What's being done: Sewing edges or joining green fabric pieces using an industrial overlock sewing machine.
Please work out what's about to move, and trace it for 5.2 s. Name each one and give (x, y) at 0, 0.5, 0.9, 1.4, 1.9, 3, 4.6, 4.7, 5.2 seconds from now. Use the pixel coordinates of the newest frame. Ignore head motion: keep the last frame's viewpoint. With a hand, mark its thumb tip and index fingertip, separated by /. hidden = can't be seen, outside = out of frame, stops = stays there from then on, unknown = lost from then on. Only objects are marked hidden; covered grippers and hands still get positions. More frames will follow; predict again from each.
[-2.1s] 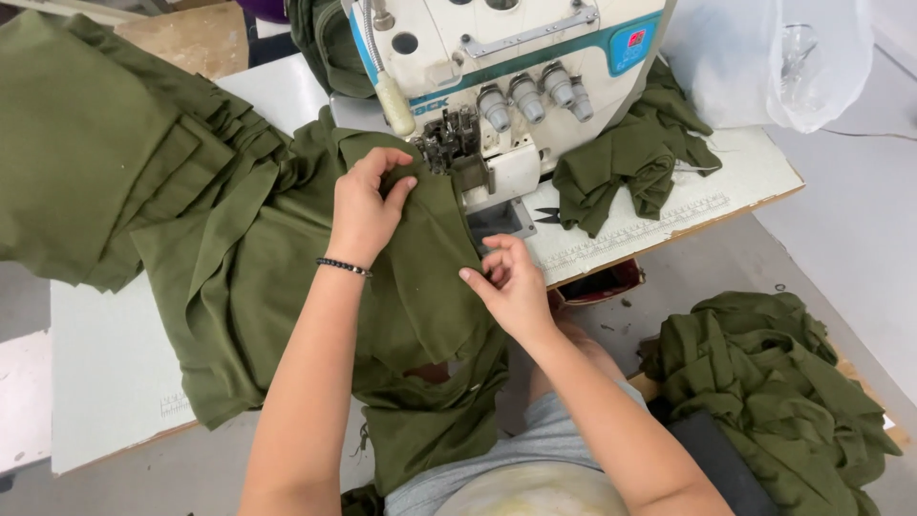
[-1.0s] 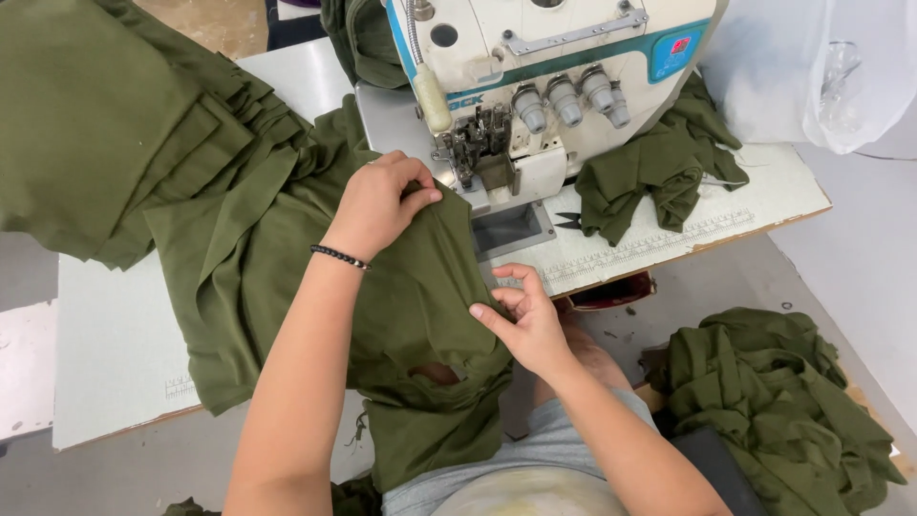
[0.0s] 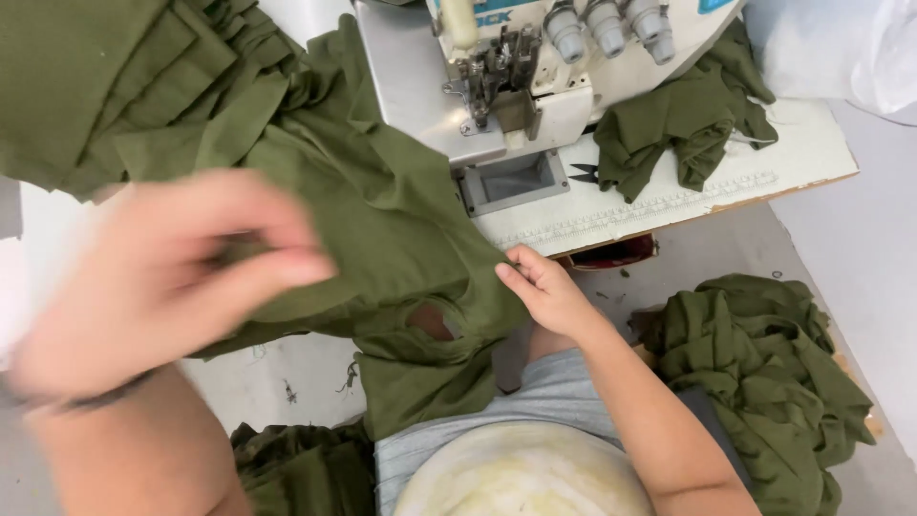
large olive green shirt: (344, 236) (357, 248) (377, 261) (366, 269) (361, 277) (351, 278) (398, 235) stops
olive green fabric strip: (456, 236) (484, 288) (490, 322) (495, 325) (497, 331) (497, 331) (621, 142) (631, 144) (610, 166)
olive green fabric strip: hidden hidden hidden hidden hidden hidden (858, 29) outside (480, 393)
left hand: (318, 265)/(297, 253) (482, 328)/(493, 316) (504, 330)/(506, 330) (496, 305)/(495, 306) (505, 307)/(503, 305) (481, 325)/(479, 303) (600, 148)/(620, 121) (639, 158)/(634, 102) (490, 388)/(466, 382)
right hand: (501, 268)/(507, 279) (504, 289)/(496, 294) (516, 317)/(506, 311) (511, 354)/(520, 297) (512, 362)/(510, 319) (511, 362)/(506, 312) outside outside (541, 379)/(561, 360)

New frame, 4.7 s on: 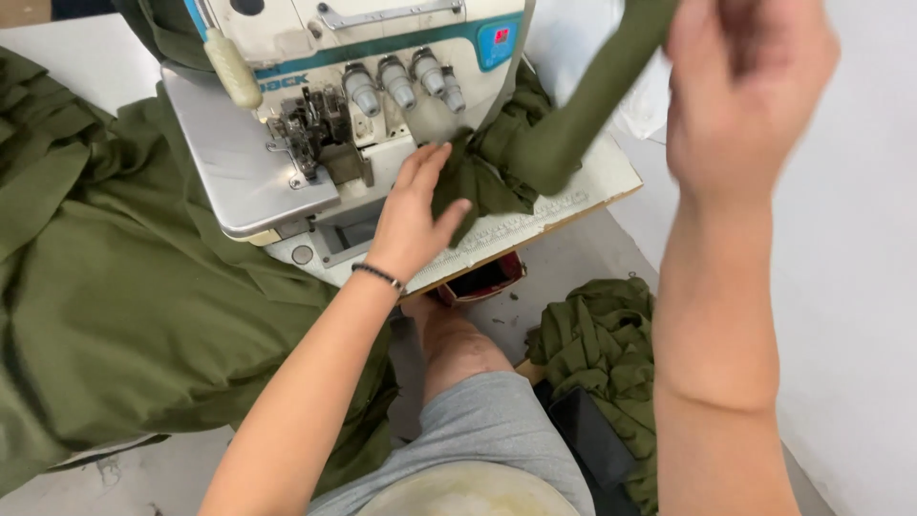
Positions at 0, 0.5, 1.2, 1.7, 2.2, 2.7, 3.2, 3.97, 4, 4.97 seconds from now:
large olive green shirt: (172, 318) (172, 318) (174, 317) (155, 343) (151, 370) (162, 360) (164, 358) (167, 361) (170, 361) (309, 349)
olive green fabric strip: (470, 186) (450, 213) stops
olive green fabric strip: (595, 93) (336, 464) (391, 482) outside (373, 430) (383, 422) (377, 421) (371, 407) (372, 405) hidden
left hand: (465, 199)/(451, 152) (350, 450)/(324, 450) (395, 468)/(363, 493) (395, 505)/outside (365, 437)/(363, 431) (369, 409)/(373, 399) (322, 385)/(325, 378) (376, 460)/(383, 453) (375, 457)/(382, 451) unknown
right hand: (660, 27)/(657, 42) (392, 427)/(406, 404) (374, 356)/(370, 333) (400, 421)/(387, 411) (405, 417)/(386, 415) (400, 453)/(388, 403) (406, 454)/(393, 390) (401, 437)/(388, 389) (401, 436)/(388, 388) (412, 391)/(406, 364)

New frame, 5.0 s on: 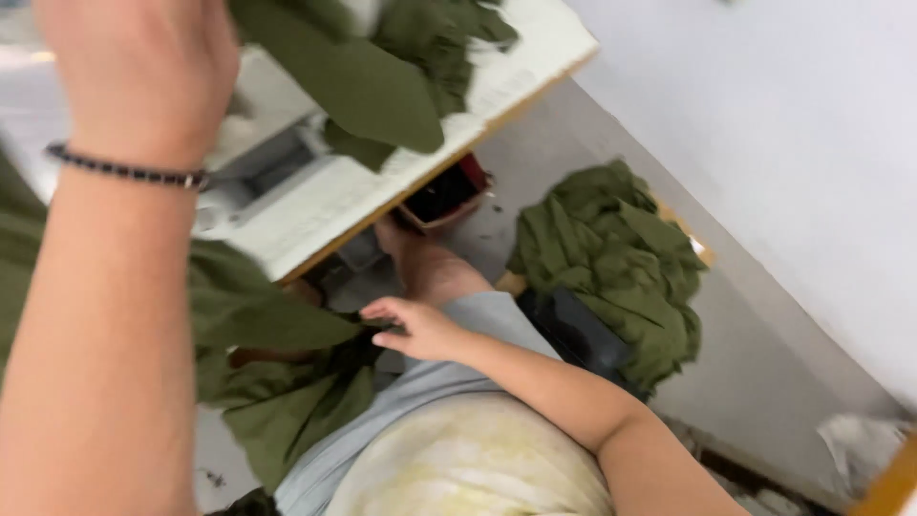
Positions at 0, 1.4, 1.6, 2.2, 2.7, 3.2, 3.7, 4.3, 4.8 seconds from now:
large olive green shirt: (236, 322) (267, 359) stops
crumpled heap of olive green fabric: (613, 265) (595, 250) (596, 252) (589, 261) stops
right hand: (376, 337)/(365, 310) (611, 318)/(611, 311) (662, 281)/(657, 289) (621, 277)/(628, 262) (713, 275)/(688, 275) (568, 281)/(575, 274) (541, 335)/(545, 331) (624, 280)/(633, 273) (618, 296)/(620, 290)

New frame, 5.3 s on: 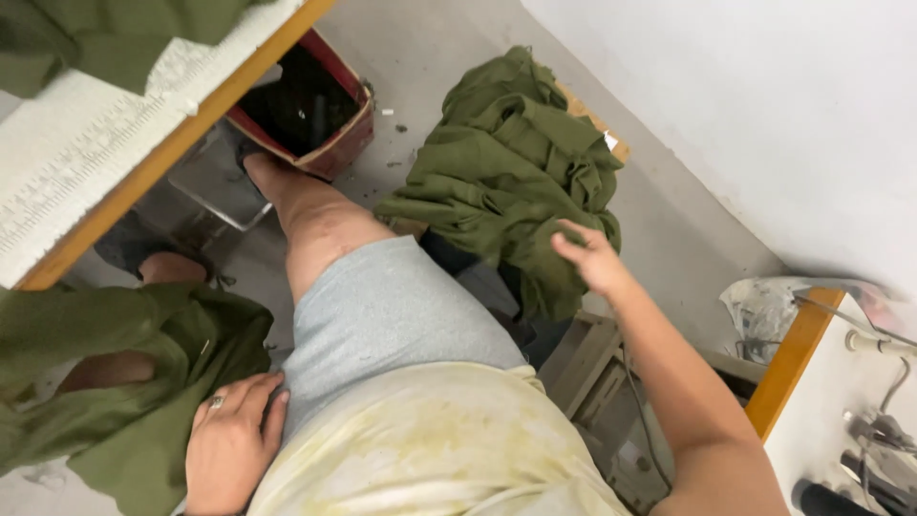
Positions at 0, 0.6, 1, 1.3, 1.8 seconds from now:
crumpled heap of olive green fabric: (509, 179) (509, 193) (517, 202) stops
left hand: (281, 397)/(278, 375) (280, 397)/(274, 372) (401, 340)/(414, 314) (500, 345)/(499, 322) (497, 343)/(495, 342)
right hand: (554, 236)/(558, 223) (525, 330)/(527, 330) (501, 364)/(504, 364) (544, 287)/(543, 284) (492, 287)/(488, 270)

